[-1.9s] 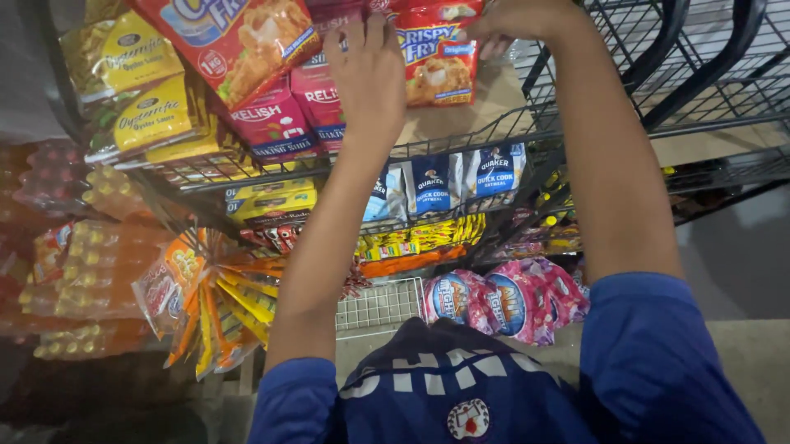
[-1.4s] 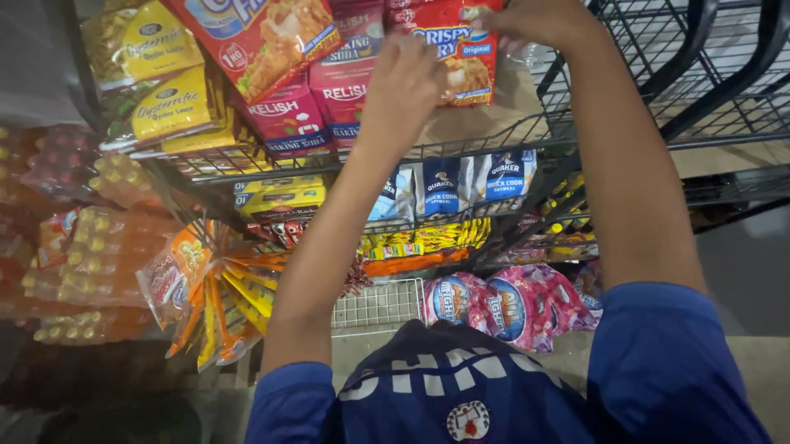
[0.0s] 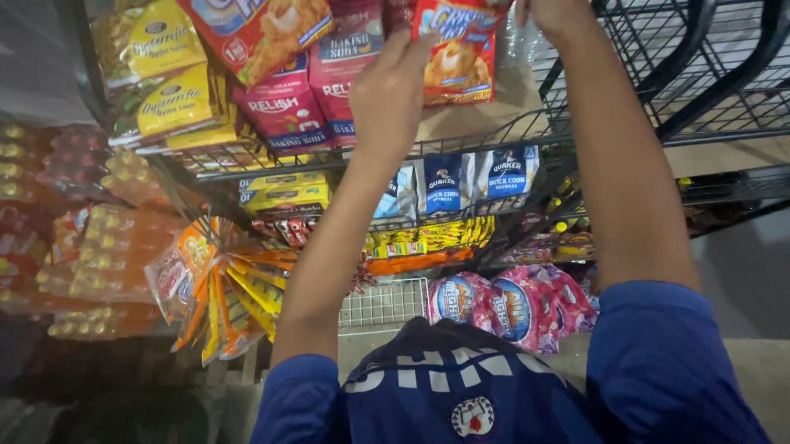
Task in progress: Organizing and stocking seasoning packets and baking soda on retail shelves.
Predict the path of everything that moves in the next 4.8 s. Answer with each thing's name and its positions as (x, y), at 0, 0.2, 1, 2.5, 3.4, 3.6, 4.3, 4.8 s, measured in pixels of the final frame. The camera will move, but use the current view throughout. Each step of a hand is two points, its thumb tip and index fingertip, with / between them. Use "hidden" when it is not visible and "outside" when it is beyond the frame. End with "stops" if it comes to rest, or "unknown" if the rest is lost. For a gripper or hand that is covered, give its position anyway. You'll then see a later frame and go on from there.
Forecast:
red Crispy Fry packet: (454, 52) (453, 55) (443, 52) (447, 77) hidden hidden hidden hidden
red Crispy Fry packet: (253, 19) (253, 19) (253, 19) (418, 22) (465, 50) (447, 57) (442, 65) (446, 70)
left hand: (415, 60)/(425, 34) (420, 73)/(428, 51) (457, 100)/(442, 99) (345, 8)/outside (454, 115)/(445, 97) (468, 123)/(450, 96) (467, 120)/(442, 112) (357, 120)/(333, 116)
right hand: (513, 5)/(517, 26) (468, 12)/(477, 5) (467, 15)/(475, 19) outside/(486, 1) outside/(488, 2) (476, 14)/(477, 24) (478, 51)/(479, 22) (466, 5)/outside

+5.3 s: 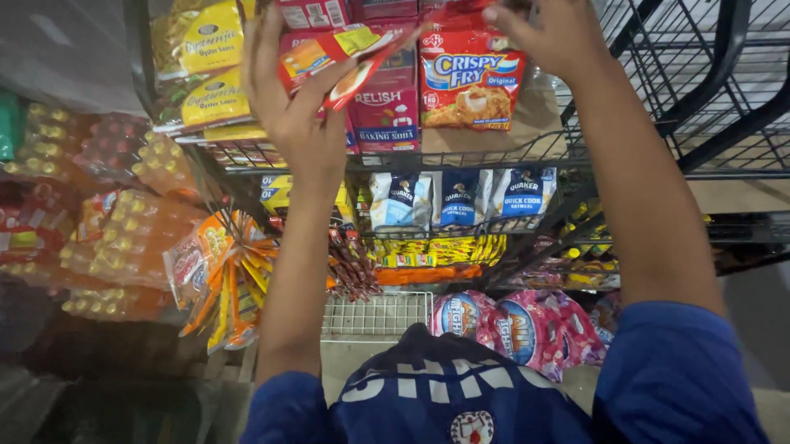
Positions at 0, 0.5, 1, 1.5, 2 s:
red Crispy Fry packet: (346, 58) (489, 55) (482, 83) (475, 87) (482, 98)
left hand: (333, 81)/(349, 58) (439, 87)/(449, 59) (471, 117)/(466, 96) (489, 142)/(468, 131) (338, 120)/(338, 94)
right hand: (492, 25)/(508, 15) (535, 21)/(523, 4) (503, 63)/(512, 49) (501, 71)/(511, 49) (507, 54)/(528, 21)

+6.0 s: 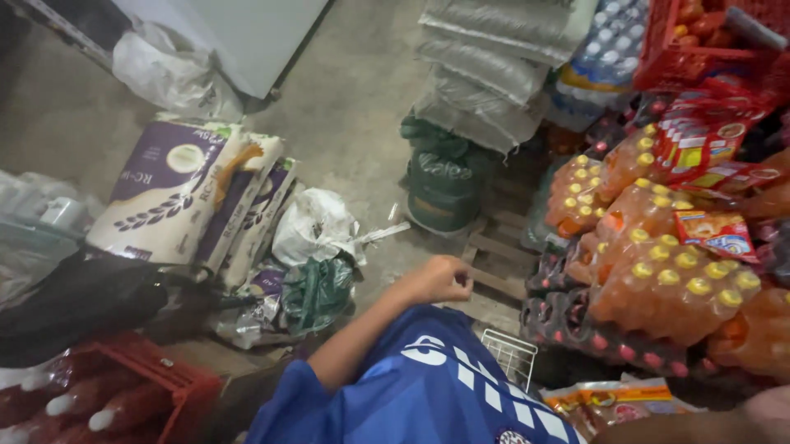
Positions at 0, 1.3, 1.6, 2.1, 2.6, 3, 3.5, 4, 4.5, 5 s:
red Crispy Fry packet: (716, 234) (663, 151) (654, 140) (581, 128) (591, 197) (533, 354) outside outside outside outside
left hand: (467, 289)/(466, 283) (536, 105)/(553, 118) (548, 107)/(564, 121) (553, 116)/(560, 131) (570, 186)/(579, 193) (518, 330)/(520, 331) outside outside outside outside

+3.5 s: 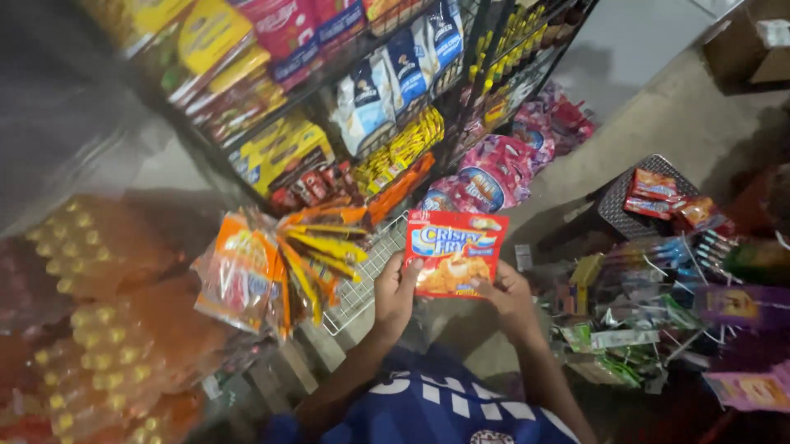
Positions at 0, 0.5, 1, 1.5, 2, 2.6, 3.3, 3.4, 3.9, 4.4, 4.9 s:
red Crispy Fry packet: (454, 254) (427, 80) outside outside outside outside outside stops
left hand: (419, 257)/(423, 251) (387, 113)/(384, 107) outside outside outside outside (446, 127)/(427, 113) (455, 166)/(435, 155) (458, 318)/(445, 317) (444, 369)/(426, 373) (318, 401)/(291, 407)
right hand: (476, 278)/(472, 259) (465, 104)/(457, 92) outside outside outside outside (467, 75)/(471, 53) (456, 134)/(452, 116) (443, 304)/(431, 305) (443, 361)/(432, 370) (309, 400)/(289, 406)

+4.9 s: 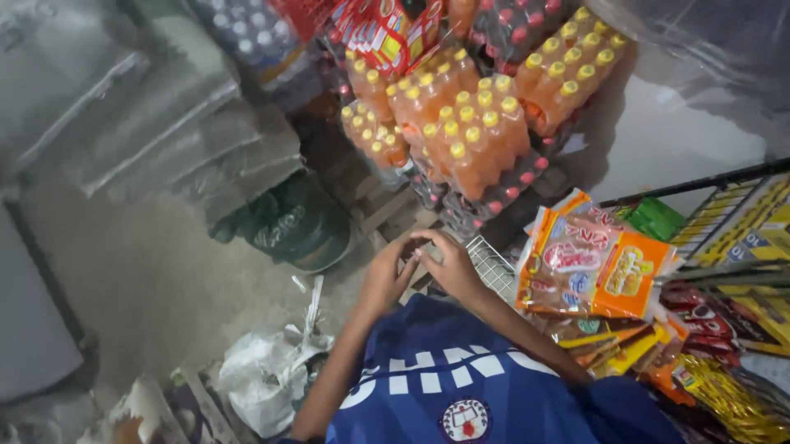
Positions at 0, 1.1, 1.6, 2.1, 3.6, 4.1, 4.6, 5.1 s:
red Crispy Fry packet: hidden (400, 63) (398, 171) (386, 205) (637, 387) outside outside outside
left hand: (418, 262)/(414, 238) (395, 119)/(403, 102) (347, 166)/(361, 155) (365, 211)/(389, 189) (597, 365)/(602, 368) (742, 422)/(740, 419) outside outside
right hand: (420, 254)/(417, 237) (396, 82)/(409, 82) (398, 202)/(411, 193) (389, 233)/(393, 218) (612, 409)/(621, 405) outside outside outside

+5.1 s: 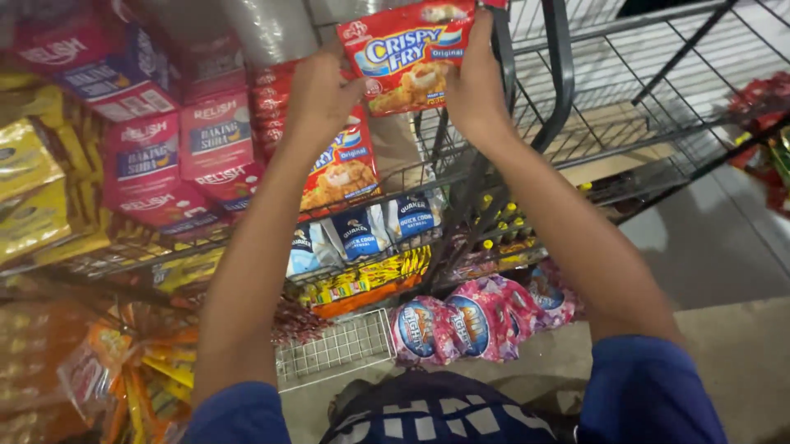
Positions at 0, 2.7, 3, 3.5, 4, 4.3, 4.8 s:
red Crispy Fry packet: (407, 55) hidden (328, 105) hidden hidden hidden hidden
left hand: (370, 79)/(354, 55) (333, 100)/(320, 74) (328, 332)/(323, 321) outside outside outside outside

